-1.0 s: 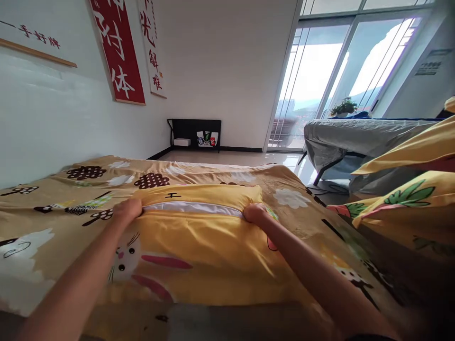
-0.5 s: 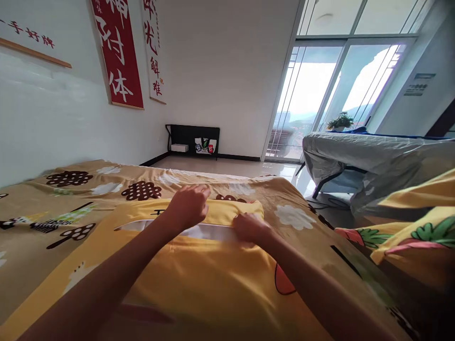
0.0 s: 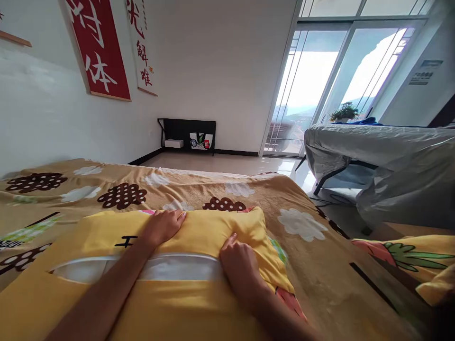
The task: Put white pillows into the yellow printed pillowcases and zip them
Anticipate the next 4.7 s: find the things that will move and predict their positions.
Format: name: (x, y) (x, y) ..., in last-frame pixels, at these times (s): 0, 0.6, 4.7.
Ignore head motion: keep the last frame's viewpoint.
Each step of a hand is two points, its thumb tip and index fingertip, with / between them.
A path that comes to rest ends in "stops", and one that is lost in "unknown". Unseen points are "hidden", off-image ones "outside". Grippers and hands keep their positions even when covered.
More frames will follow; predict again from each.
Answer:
yellow rabbit-print pillowcase: (164, 279) (155, 299) (146, 290)
white pillow: (167, 268) (154, 268) hidden
left hand: (183, 215)/(181, 218) (238, 296)/(237, 270) unknown
right hand: (237, 252)/(229, 238) (260, 249)/(243, 235) (275, 233)/(261, 225)

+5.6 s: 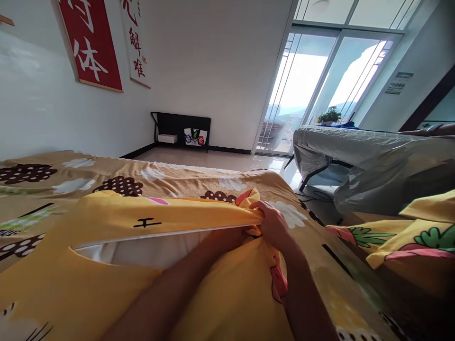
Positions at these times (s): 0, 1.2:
left hand: (256, 233)/(262, 225) (255, 225)/(259, 215)

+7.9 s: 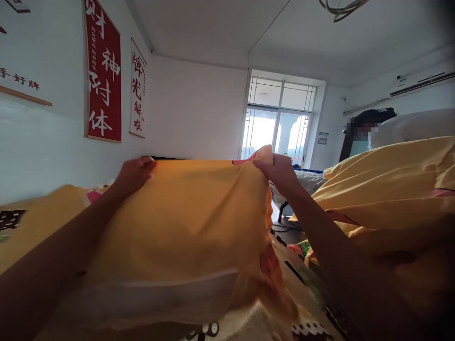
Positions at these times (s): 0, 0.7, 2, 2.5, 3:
yellow rabbit-print pillowcase: (171, 242) (147, 247) (109, 241) (116, 278) (127, 278)
white pillow: (167, 301) hidden (13, 282) (102, 254) (128, 258)
left hand: (156, 165)/(152, 173) (135, 196)/(131, 205) (190, 147)/(186, 156) (196, 217)/(198, 218) (117, 266)/(118, 262)
right hand: (253, 162)/(258, 167) (242, 151)/(252, 160) unknown

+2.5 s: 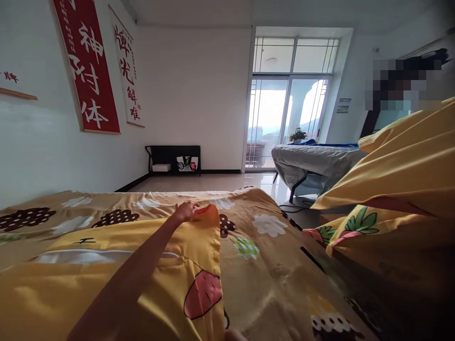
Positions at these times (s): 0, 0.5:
white pillow: (96, 257) (122, 260)
left hand: (198, 208)/(200, 209) (112, 268)/(115, 263)

